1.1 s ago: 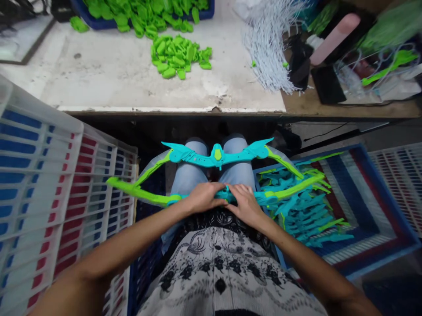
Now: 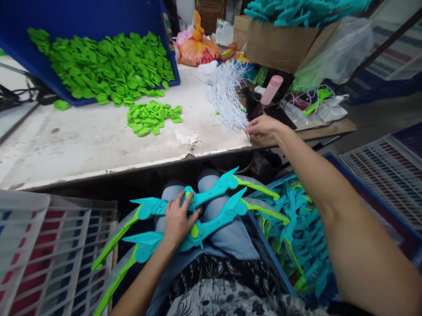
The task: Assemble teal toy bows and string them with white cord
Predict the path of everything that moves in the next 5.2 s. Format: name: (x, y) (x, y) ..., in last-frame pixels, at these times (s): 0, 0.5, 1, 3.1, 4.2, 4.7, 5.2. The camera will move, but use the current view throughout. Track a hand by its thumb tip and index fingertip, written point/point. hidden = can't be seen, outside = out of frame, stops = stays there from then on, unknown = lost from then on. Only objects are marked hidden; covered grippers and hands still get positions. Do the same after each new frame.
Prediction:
teal toy bow with green tips: (194, 233) (195, 233) (191, 248) stops
white cord: hidden (261, 179) (252, 182) (204, 256) (228, 247) stops
white cord: hidden (268, 180) (261, 183) (260, 180) (276, 197) (267, 201) (191, 200)
left hand: (196, 208)/(192, 193) (242, 226)/(243, 214) (271, 227)/(271, 229) (142, 310)/(143, 310) (257, 205)/(258, 201) (267, 202)/(263, 206) (109, 205)/(107, 211)
right hand: (240, 134)/(248, 133) (294, 226)/(295, 227) (293, 227)/(291, 228) (294, 232)/(293, 231) (275, 203)/(273, 203) (271, 203)/(276, 193) (272, 191)/(281, 176)

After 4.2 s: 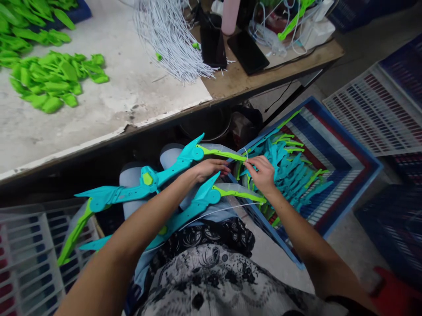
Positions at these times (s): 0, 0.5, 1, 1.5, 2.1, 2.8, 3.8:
teal toy bow with green tips: (148, 180) (148, 178) (154, 174) (162, 173) (167, 167) (163, 167) (159, 174)
white cord: (246, 157) (238, 163) (139, 182) (144, 206) (91, 223) (94, 217) (100, 234)
left hand: (227, 169)/(230, 165) (238, 164)/(235, 168) outside (117, 237)/(134, 213) outside outside (3, 242)/(1, 236)
right hand: (245, 163)/(244, 164) (243, 163)/(247, 153) (244, 151)/(253, 133) (135, 200)/(125, 193) (134, 180)/(128, 176) (134, 181)/(127, 176) outside

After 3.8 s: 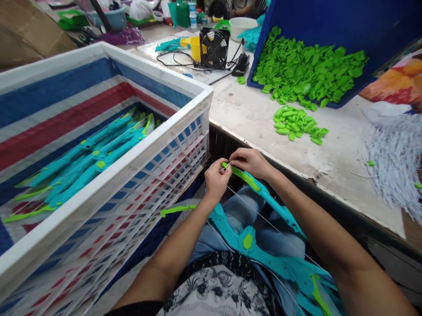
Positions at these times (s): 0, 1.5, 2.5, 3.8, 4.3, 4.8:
teal toy bow with green tips: (280, 211) (289, 212) (300, 219) (299, 222) stops
white cord: (264, 219) (294, 233) (307, 245) (310, 262) (306, 263) (307, 265)
left hand: (229, 166)/(229, 162) (219, 155)/(221, 155) (228, 160)/(227, 163) (227, 176)/(228, 177) (225, 180)/(225, 183) (223, 183)/(222, 185)
right hand: (232, 162)/(230, 162) (230, 169)/(229, 170) (229, 162)/(225, 162) (230, 174)/(227, 176) (228, 180)/(224, 182) (225, 183)/(224, 185)

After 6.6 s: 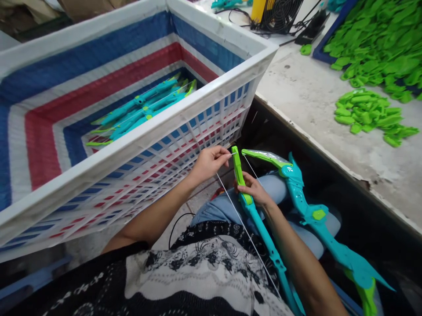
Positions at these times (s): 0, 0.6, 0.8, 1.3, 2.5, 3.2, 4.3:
teal toy bow with green tips: (318, 215) (318, 215) (318, 215) (318, 215) (318, 215) (318, 215) (320, 226)
teal toy bow with green tips: (269, 246) (271, 247) (271, 247) (277, 245) (289, 251) (286, 257) (274, 252)
white cord: (247, 233) (249, 228) (250, 228) (279, 136) (283, 248) (271, 237) (239, 228)
left hand: (232, 155)/(231, 158) (237, 152)/(234, 150) (238, 152)/(235, 150) (246, 163)/(251, 164) (248, 140)/(245, 144) (256, 152)/(251, 156) (252, 228)/(267, 231)
right hand: (238, 188)/(235, 174) (244, 166)/(243, 155) (240, 154)/(239, 155) (312, 121)/(305, 124) (251, 146)/(247, 136) (257, 149)/(253, 151) (302, 212)/(308, 202)

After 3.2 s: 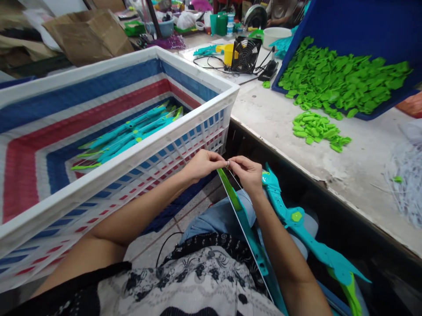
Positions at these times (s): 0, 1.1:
teal toy bow with green tips: (296, 218) (297, 227)
teal toy bow with green tips: (257, 250) (264, 260)
white cord: (245, 235) (225, 238)
left hand: (229, 163)/(226, 167) (238, 237)/(252, 238)
right hand: (230, 162)/(228, 163) (282, 216)/(286, 206)

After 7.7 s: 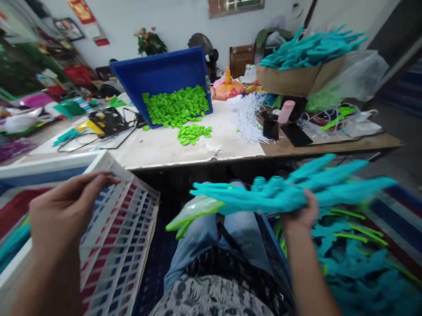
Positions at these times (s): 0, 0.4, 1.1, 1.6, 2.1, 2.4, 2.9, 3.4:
bunch of teal toy bows: hidden (220, 215) (221, 241) stops
teal toy bow with green tips: hidden (201, 200) (210, 196) (211, 196) (215, 195) (216, 197) (216, 196) (217, 191)
small green plastic cap: hidden hidden hidden (198, 146) (206, 145) (211, 145) (224, 149) (228, 149)
left hand: (115, 177)/(116, 173) (199, 189)/(198, 181) (211, 207)/(220, 194) (213, 204)/(221, 192) (214, 207)/(216, 185) (214, 209)/(216, 186) (215, 209)/(214, 184) (217, 196)/(215, 182)

